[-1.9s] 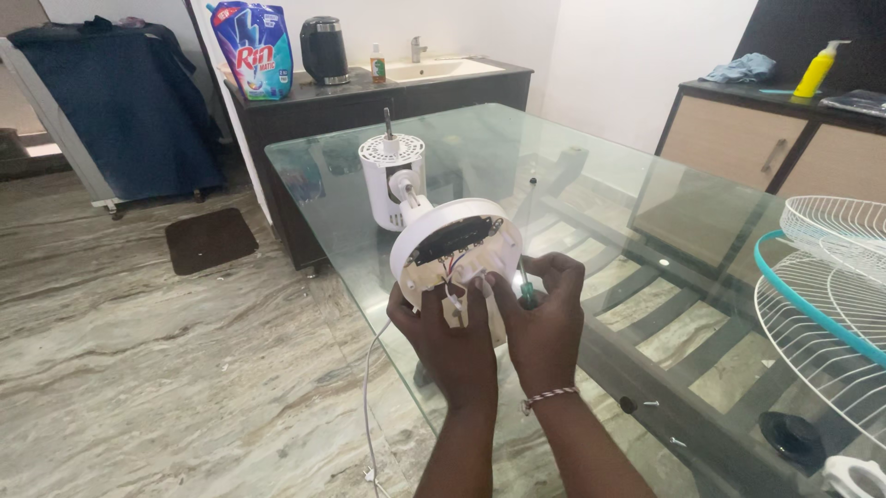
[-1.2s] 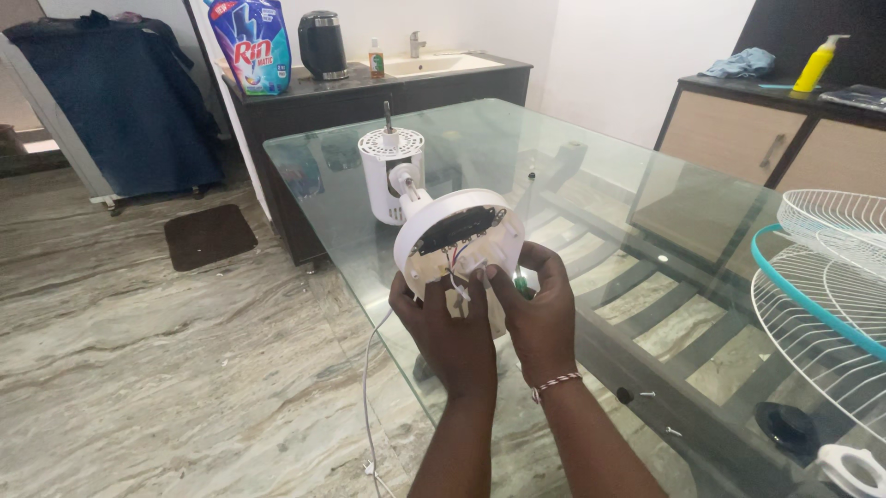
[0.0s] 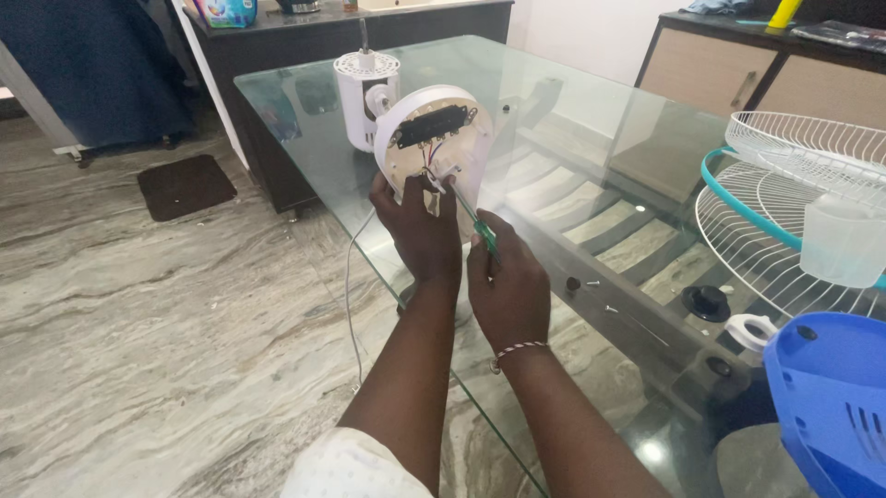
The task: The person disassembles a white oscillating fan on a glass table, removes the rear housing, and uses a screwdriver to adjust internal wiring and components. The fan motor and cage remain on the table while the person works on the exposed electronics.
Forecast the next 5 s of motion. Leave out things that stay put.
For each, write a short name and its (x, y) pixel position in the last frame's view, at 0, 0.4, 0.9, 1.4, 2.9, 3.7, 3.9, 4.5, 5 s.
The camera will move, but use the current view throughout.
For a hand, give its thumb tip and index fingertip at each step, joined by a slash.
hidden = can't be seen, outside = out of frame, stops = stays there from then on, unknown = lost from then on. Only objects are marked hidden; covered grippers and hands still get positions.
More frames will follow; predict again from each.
green-handled screwdriver: (480, 225) (488, 225) (482, 216) (485, 212) (489, 205) (486, 205) (492, 207) stops
right hand: (478, 240)/(485, 216) (484, 241)/(497, 218) (484, 234)/(493, 216) (485, 230)/(494, 213) (501, 214)/(499, 223) (497, 216)/(496, 236) (488, 222)/(512, 213) (507, 212)/(502, 222) (499, 212)/(504, 222)

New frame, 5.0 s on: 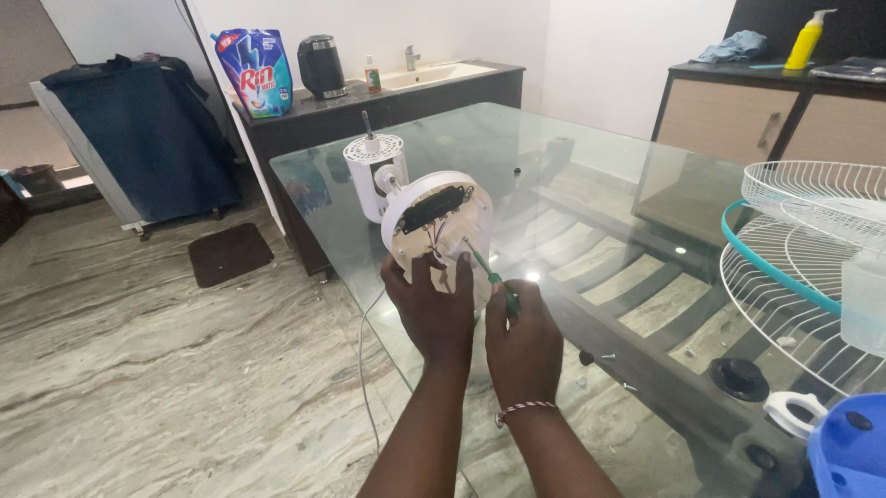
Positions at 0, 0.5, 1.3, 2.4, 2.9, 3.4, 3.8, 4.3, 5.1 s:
green-handled screwdriver: (493, 277) (495, 278) (490, 269) (503, 253) (493, 249) stops
left hand: (464, 260)/(439, 265) (455, 262)/(441, 260) (456, 262)/(441, 266) (441, 265)/(438, 252) (440, 269)/(438, 251) (440, 270)/(440, 256) (440, 277)/(441, 259) stops
right hand: (498, 286)/(505, 294) (496, 290)/(512, 284) (501, 278)/(502, 291) (499, 253)/(514, 255) (509, 248)/(497, 270) (490, 260)/(504, 265) (509, 250)/(495, 264) (489, 253)/(504, 264) (500, 249)/(492, 258)

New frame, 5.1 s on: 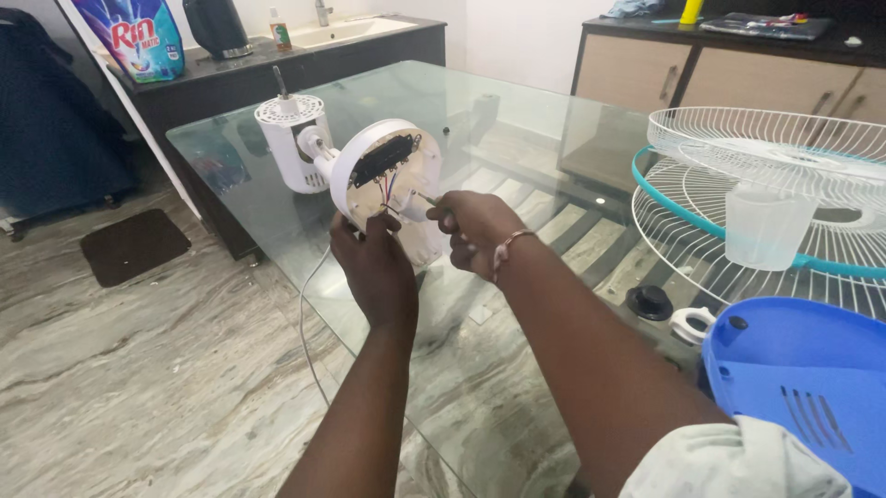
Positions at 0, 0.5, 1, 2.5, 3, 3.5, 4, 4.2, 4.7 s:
green-handled screwdriver: (431, 202) (458, 253) (455, 258) (448, 262) stops
left hand: (391, 238)/(392, 226) (396, 239)/(397, 222) (399, 227)/(351, 213) (388, 191)/(358, 175) (391, 207)/(364, 188) (384, 194)/(363, 204) (385, 198)/(369, 193) (382, 191)/(365, 200) (387, 207)/(371, 200)
right hand: (442, 204)/(435, 214) (451, 254)/(460, 258) (448, 262)/(456, 266) (443, 267)/(451, 268) stops

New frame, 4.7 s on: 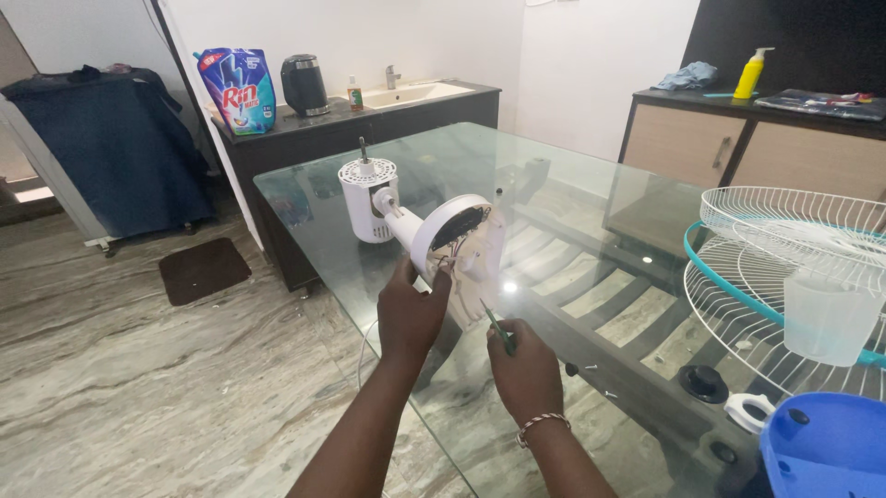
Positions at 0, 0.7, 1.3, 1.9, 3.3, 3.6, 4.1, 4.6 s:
green-handled screwdriver: (497, 326) (496, 327) (504, 323) (628, 333) (692, 437) stops
blue plastic fan base cover: (826, 450) (826, 450) (826, 450) (826, 450) outside outside outside (651, 408)
left hand: (446, 269)/(430, 260) (456, 263)/(429, 256) (460, 296)/(416, 283) (490, 327)/(467, 339) (501, 359)/(485, 356) (532, 364)/(517, 362) (634, 348)/(617, 365) (498, 284)/(500, 249)
right hand: (490, 329)/(498, 330) (491, 331)/(497, 329) (492, 328)/(503, 334) (615, 341)/(625, 325) (748, 434)/(780, 418) (780, 457)/(792, 454) (696, 433)/(700, 408) (515, 400)/(511, 349)

